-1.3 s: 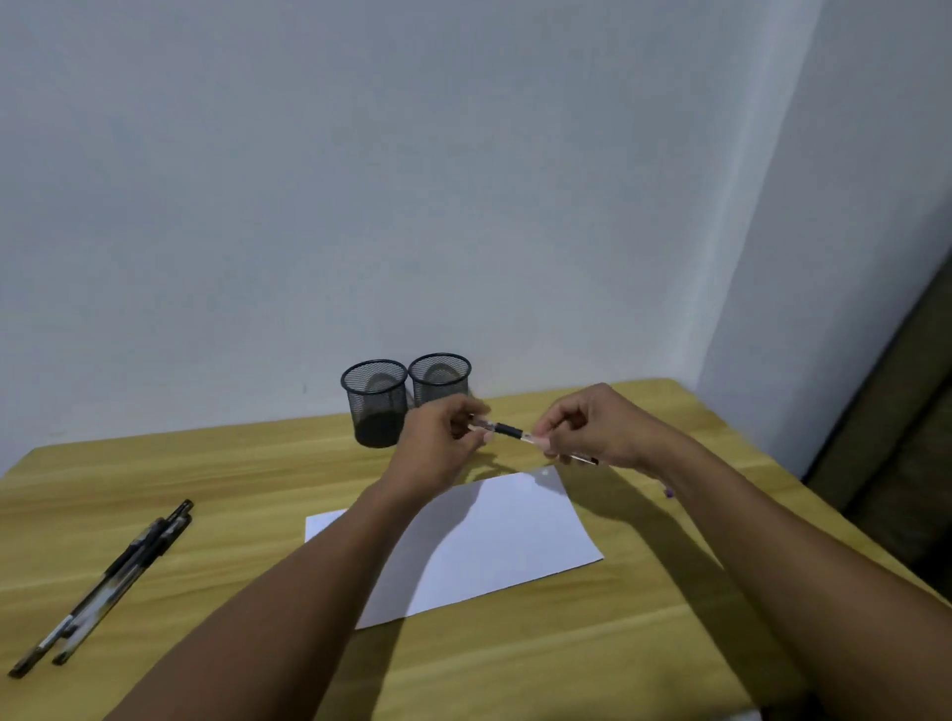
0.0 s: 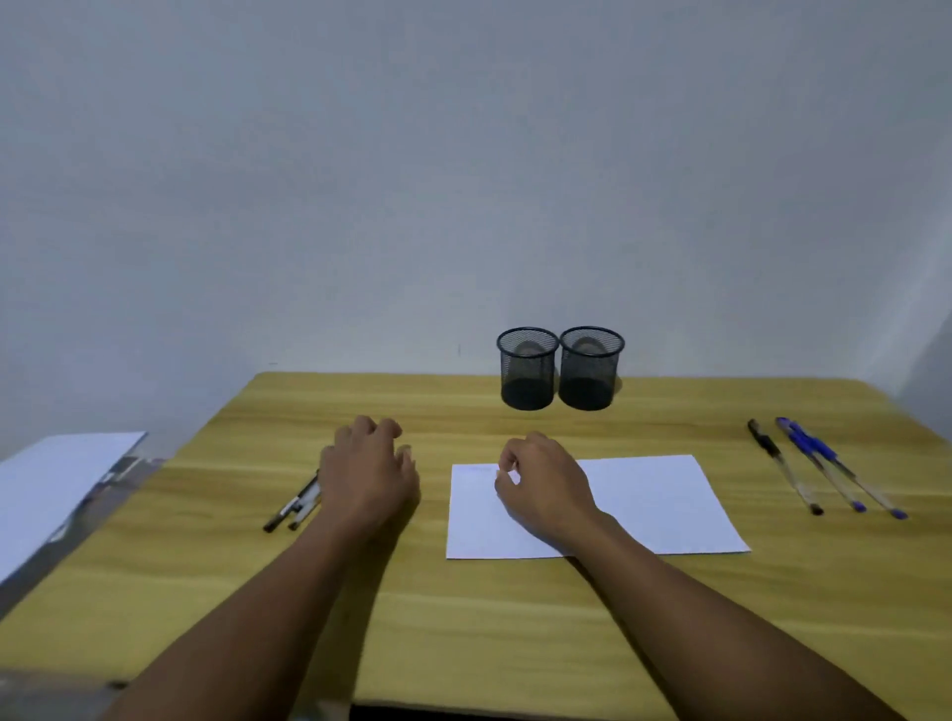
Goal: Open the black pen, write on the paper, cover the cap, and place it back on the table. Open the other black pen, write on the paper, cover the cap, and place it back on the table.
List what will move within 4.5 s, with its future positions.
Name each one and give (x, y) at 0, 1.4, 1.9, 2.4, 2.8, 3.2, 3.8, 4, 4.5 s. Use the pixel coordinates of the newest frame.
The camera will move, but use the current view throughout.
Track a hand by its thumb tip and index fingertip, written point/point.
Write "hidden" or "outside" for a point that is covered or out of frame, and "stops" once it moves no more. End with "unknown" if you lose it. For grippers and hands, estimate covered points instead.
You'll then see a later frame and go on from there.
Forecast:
black gel pen: (308, 498) (461, 412) (535, 412) (642, 380) (549, 430) (550, 444) stops
clear pen cap: hidden hidden (482, 431) (409, 425) (447, 436) (461, 436) stops
left hand: (408, 448)/(397, 432) (452, 402)/(432, 382) (497, 427)/(482, 438) (417, 418)/(402, 434) (474, 438)/(465, 439) (474, 483)/(470, 456) stops
right hand: (503, 470)/(504, 474) (488, 429)/(487, 436) (504, 399)/(517, 414) (611, 364)/(620, 375) (512, 427)/(512, 436) (503, 448)/(510, 459) (494, 450)/(504, 459) (494, 448)/(507, 457) (499, 450)/(511, 457)

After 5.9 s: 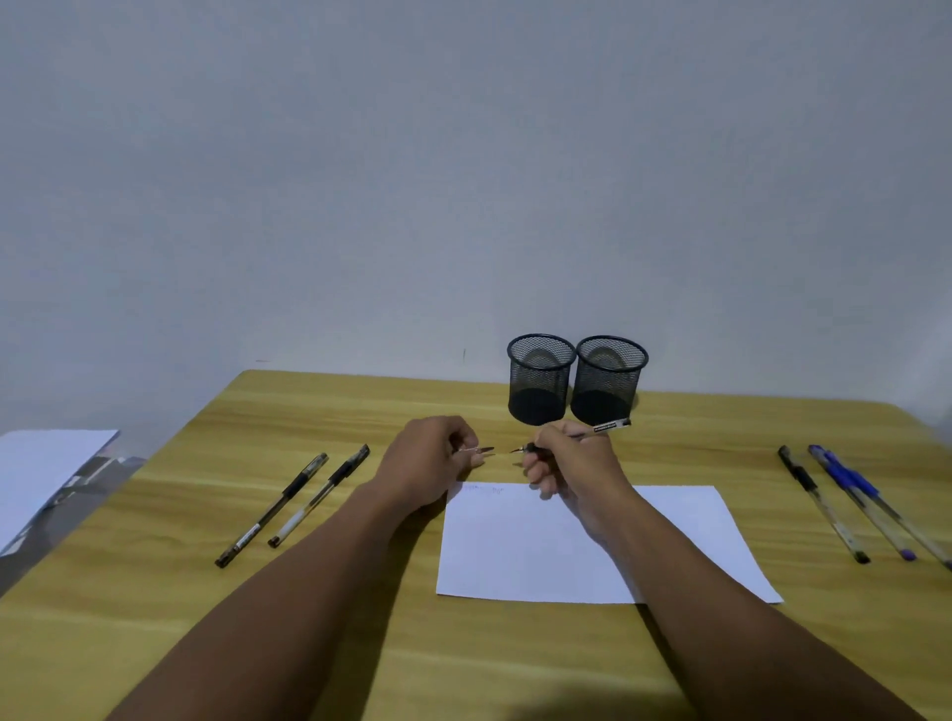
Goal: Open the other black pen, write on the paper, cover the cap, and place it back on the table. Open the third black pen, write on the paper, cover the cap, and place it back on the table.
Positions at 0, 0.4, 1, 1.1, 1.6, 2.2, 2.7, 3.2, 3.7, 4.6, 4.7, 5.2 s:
black gel pen: (571, 437) (592, 405) (641, 415) (648, 417) (743, 454) (830, 486) (850, 504) stops
black pen with white barrel: (320, 495) (320, 495) (320, 495) (320, 495) (320, 495) (320, 495) (320, 495) (333, 493) (425, 442) (533, 438) (537, 435) (541, 429)
clear pen cap: (476, 452) (502, 424) (579, 431) (586, 433) (685, 435) hidden hidden hidden hidden hidden hidden hidden
clear pen cap: hidden hidden hidden hidden hidden hidden hidden hidden (376, 402) (486, 457) stops
left hand: (480, 453)/(476, 449) (520, 438)/(515, 430) (584, 436)/(576, 434) (592, 440)/(585, 435) (688, 463)/(675, 408) (726, 526)/(714, 495) (515, 462)/(508, 438) (342, 482)/(340, 473) (421, 427)/(409, 424) (498, 456)/(495, 458) stops
right hand: (538, 441)/(530, 450) (552, 401)/(561, 414) (595, 407)/(609, 424) (602, 411)/(617, 426) (761, 456)/(748, 459) (830, 503)/(821, 493) (564, 444)/(561, 452) (489, 493)/(478, 503) (447, 469)/(463, 461) (506, 426)/(517, 437) (514, 420)/(527, 433) (511, 417)/(524, 435)

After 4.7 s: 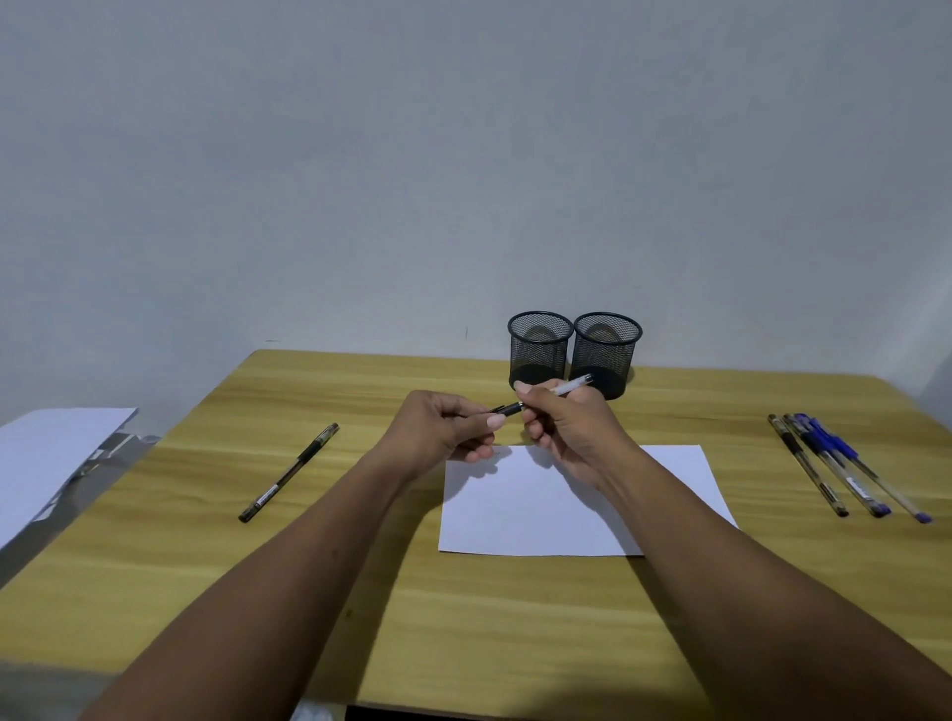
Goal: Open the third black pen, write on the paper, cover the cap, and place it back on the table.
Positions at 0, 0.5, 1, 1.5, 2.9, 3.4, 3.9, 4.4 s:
black pen with white barrel: (535, 400) (538, 393) (569, 381) (562, 424) (557, 430) (560, 431) (579, 408) (594, 362)
clear pen cap: (485, 416) (488, 415) (454, 409) (470, 437) (470, 437) (470, 437) (475, 433) (523, 377)
left hand: (500, 423)/(496, 425) (503, 417)/(500, 426) (469, 415)/(464, 416) (487, 438)/(475, 402) (490, 464)/(487, 451) (490, 465)/(486, 449) (465, 435)/(467, 420) (516, 389)/(514, 396)
right hand: (514, 386)/(525, 398) (511, 384)/(523, 400) (541, 379)/(528, 389) (527, 432)/(528, 441) (518, 444)/(531, 449) (520, 446)/(533, 452) (532, 382)/(539, 429) (566, 361)/(568, 372)

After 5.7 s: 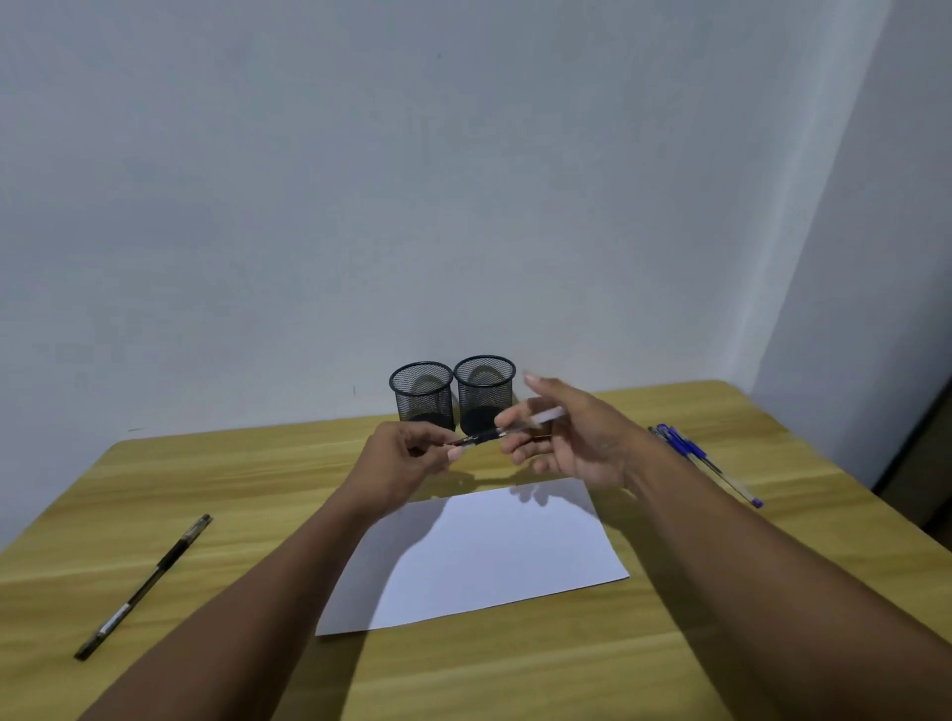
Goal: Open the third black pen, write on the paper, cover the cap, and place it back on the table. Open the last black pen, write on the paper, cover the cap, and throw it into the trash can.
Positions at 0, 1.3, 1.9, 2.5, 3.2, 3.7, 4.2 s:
black pen with white barrel: (510, 430) (650, 474) stops
black gel pen: (144, 587) (144, 587) (165, 574) (311, 466) (408, 447) (455, 448) (433, 472)
clear pen cap: hidden hidden (212, 528) (304, 404) (360, 474) (359, 495) (358, 500)
left hand: (460, 451)/(460, 450) (467, 478)/(455, 444) (200, 541)/(198, 548) (312, 428)/(324, 433) (370, 469)/(369, 479) (362, 494)/(358, 492) (381, 535)/(355, 480)
right hand: (516, 388)/(501, 426) (503, 447)/(503, 436) (356, 528)/(352, 535) (316, 503)/(345, 488) (384, 437)/(394, 454) (416, 461)/(418, 465) (397, 487)/(420, 500)

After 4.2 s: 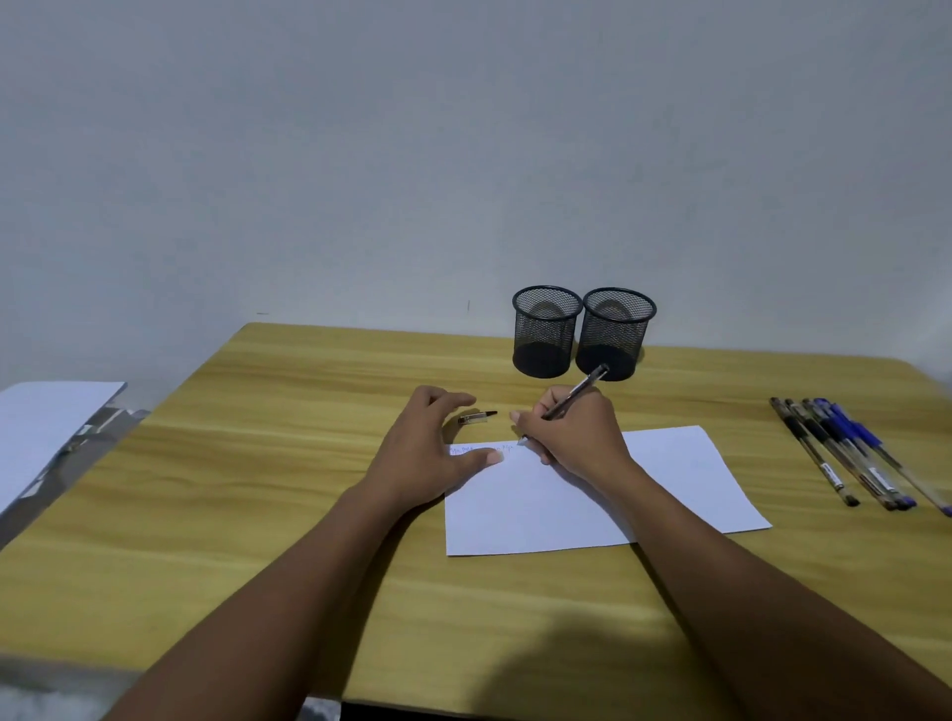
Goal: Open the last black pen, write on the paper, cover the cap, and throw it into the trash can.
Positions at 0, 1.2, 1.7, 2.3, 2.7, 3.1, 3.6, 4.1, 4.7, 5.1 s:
black gel pen: (565, 403) (581, 381) (556, 378) (555, 382) (498, 377) (302, 403) outside outside hidden hidden
clear pen cap: (476, 416) (492, 412) (497, 396) (497, 395) (445, 376) (270, 365) hidden hidden hidden hidden
left hand: (498, 454)/(474, 396) (491, 407)/(485, 412) (495, 390)/(498, 396) (499, 385)/(500, 403) (447, 368)/(446, 375) (273, 349)/(275, 354) outside outside outside outside
right hand: (517, 411)/(539, 429) (555, 379)/(541, 385) (533, 363)/(537, 378) (524, 366)/(535, 386) (544, 379)/(547, 384) (364, 428)/(370, 430) outside (29, 664)/outside (22, 691)/outside (131, 581)/(132, 551)

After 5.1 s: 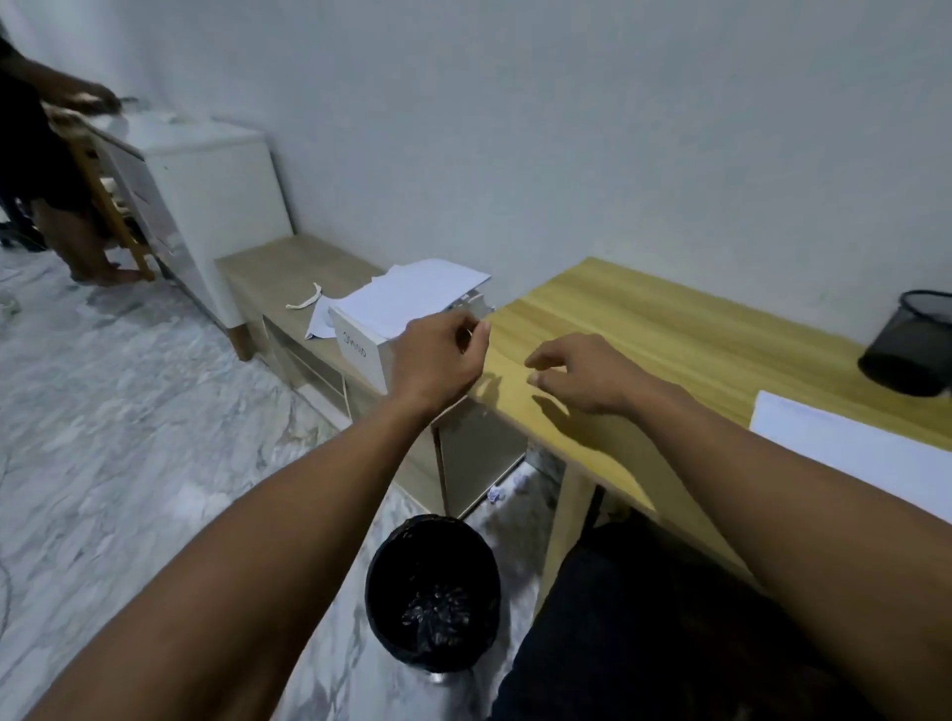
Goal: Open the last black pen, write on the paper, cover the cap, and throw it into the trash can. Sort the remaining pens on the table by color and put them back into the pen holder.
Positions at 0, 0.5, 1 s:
left hand: (487, 323)/(482, 337) (892, 266)/(883, 240) outside
right hand: (533, 376)/(527, 363) outside outside

